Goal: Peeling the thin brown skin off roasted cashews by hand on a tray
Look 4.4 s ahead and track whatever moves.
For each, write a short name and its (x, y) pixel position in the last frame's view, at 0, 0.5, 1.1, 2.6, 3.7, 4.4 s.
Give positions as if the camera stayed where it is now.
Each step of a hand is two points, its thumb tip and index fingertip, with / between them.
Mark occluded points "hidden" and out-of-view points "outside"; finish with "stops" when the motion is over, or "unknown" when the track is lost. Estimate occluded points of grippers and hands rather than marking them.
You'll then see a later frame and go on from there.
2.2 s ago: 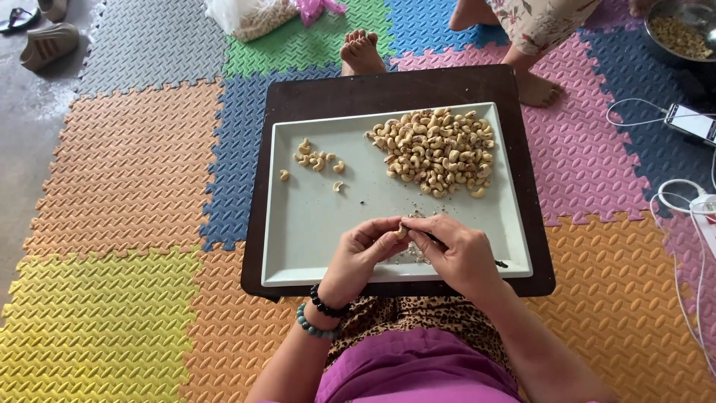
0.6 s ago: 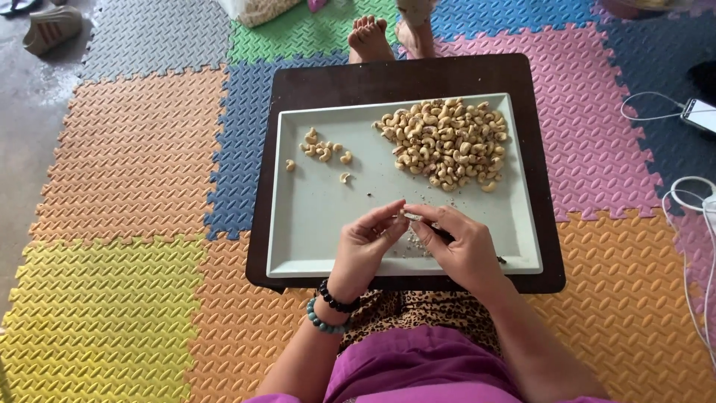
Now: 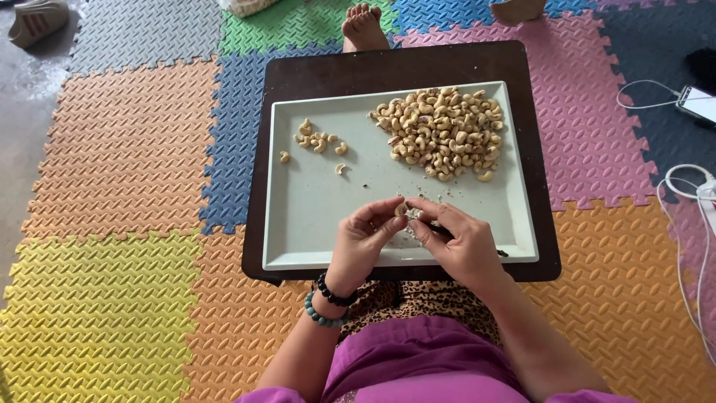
left hand: (402, 221)/(400, 198) (401, 221)/(400, 201) (400, 219)/(399, 202) (394, 202)/(396, 191) stops

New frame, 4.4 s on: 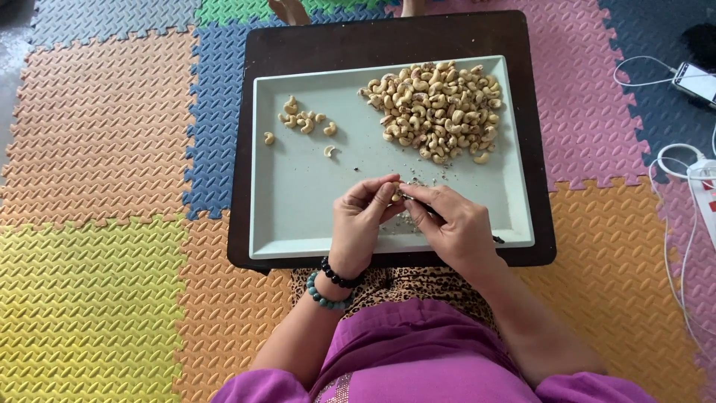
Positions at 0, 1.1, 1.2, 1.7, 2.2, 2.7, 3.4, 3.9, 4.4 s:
small black-handled knife: (439, 215) (444, 211) (445, 212) (440, 216) (438, 212) (442, 214) (449, 214) (447, 215) (467, 211)
left hand: (389, 185)/(395, 177) (390, 189)/(399, 182) (389, 189)/(397, 182) (390, 190)/(393, 181) (389, 188)/(396, 180) (390, 187)/(398, 180) (408, 206)/(404, 176) (408, 207)/(407, 181) (402, 200)/(406, 185)
right hand: (405, 201)/(401, 187) (411, 200)/(405, 188) (412, 196)/(405, 190) (407, 204)/(403, 188) (408, 201)/(401, 187) (411, 196)/(405, 186) (420, 201)/(416, 187) (417, 204)/(415, 187) (425, 200)/(417, 186)

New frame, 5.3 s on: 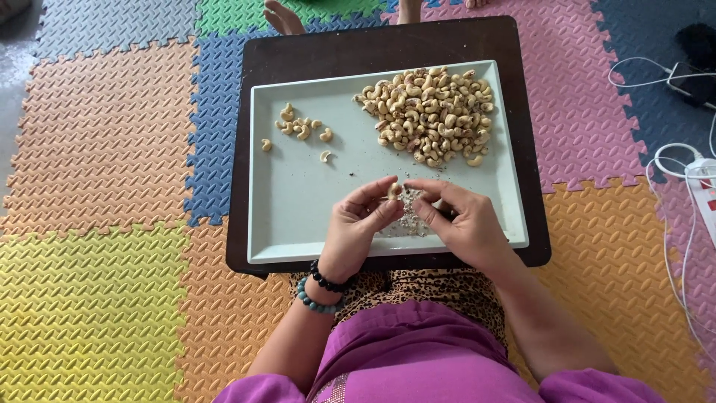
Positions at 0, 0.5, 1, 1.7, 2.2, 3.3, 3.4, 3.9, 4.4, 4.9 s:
left hand: (395, 203)/(392, 179) (394, 204)/(394, 182) (397, 205)/(394, 183) (401, 206)/(398, 189) stops

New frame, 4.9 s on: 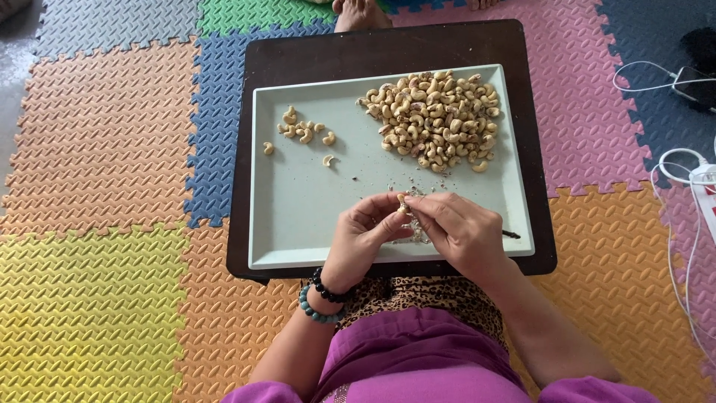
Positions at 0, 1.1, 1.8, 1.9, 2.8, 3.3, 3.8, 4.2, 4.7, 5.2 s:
roasted cashew: (403, 207) (405, 205) (406, 206) (406, 206) (405, 202) (404, 202) (402, 203) (390, 197) (391, 184) (404, 202)
left hand: (402, 214)/(403, 195) (401, 211)/(407, 198) (408, 217)/(403, 195) (407, 218)/(403, 195) (404, 212)/(401, 193) (404, 214)/(402, 194) (403, 214)/(399, 194) (396, 201)/(387, 178) (398, 190)/(391, 170) (405, 206)/(403, 190)
right hand: (415, 209)/(406, 201) (415, 204)/(408, 192) (414, 216)/(410, 193) (415, 216)/(408, 194) (425, 205)/(419, 187) (418, 212)/(413, 198) (415, 215)/(408, 201) (438, 202)/(433, 193) (429, 202)/(429, 186) (414, 204)/(408, 192)

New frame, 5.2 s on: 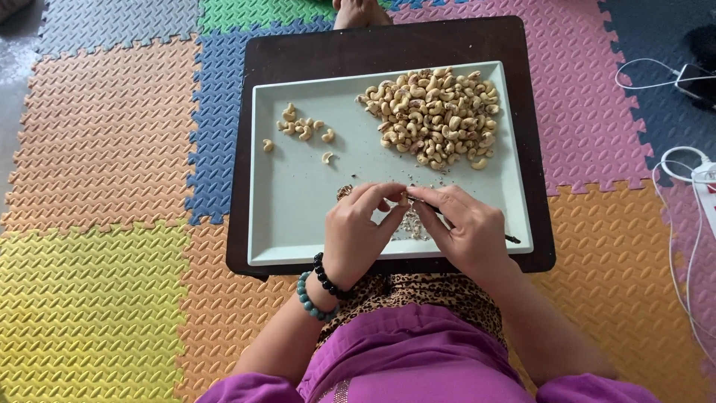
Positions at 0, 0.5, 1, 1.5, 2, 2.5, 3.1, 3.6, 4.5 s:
small black-handled knife: (452, 215) (447, 212) (456, 219) (473, 212) (478, 205) (484, 200) (486, 201) (474, 201) (449, 228)
roasted cashew: (404, 199) (403, 200) (401, 200) (327, 161) (321, 158) (314, 154) stops
roasted cashew: hidden hidden hidden hidden hidden hidden (382, 137) (409, 172) (406, 201)
left hand: (405, 203)/(403, 187) (407, 210)/(400, 198) (407, 210)/(398, 199) (331, 170)/(329, 149) (332, 134)/(329, 112) (398, 157)/(400, 151) (384, 146)/(377, 129) (409, 176)/(402, 155) (403, 208)/(401, 193)
right hand: (414, 202)/(408, 189) (417, 202)/(413, 190) (415, 208)/(407, 198) (448, 193)/(442, 183) (458, 190)/(450, 184) (461, 189)/(462, 170) (459, 196)/(461, 171) (442, 205)/(455, 166) (417, 218)/(414, 197)

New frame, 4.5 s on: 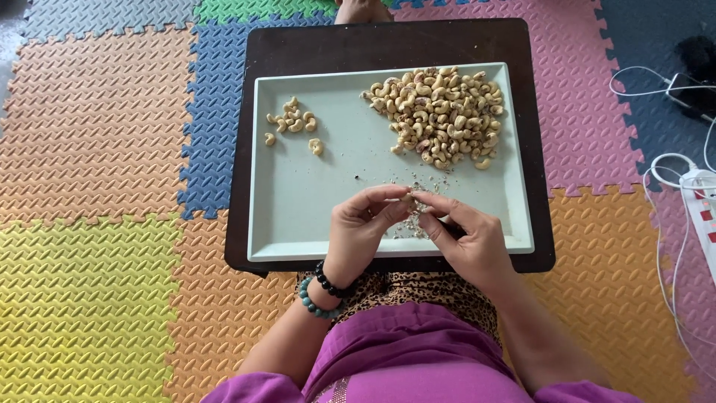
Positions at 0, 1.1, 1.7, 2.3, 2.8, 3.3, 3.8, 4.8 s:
right hand: (420, 216)/(418, 195) (420, 213)/(410, 198) (422, 211)/(412, 201) (418, 217)/(415, 196) (417, 216)/(412, 201) (410, 209)/(407, 195) (411, 212)/(406, 203) (418, 203)/(412, 187)

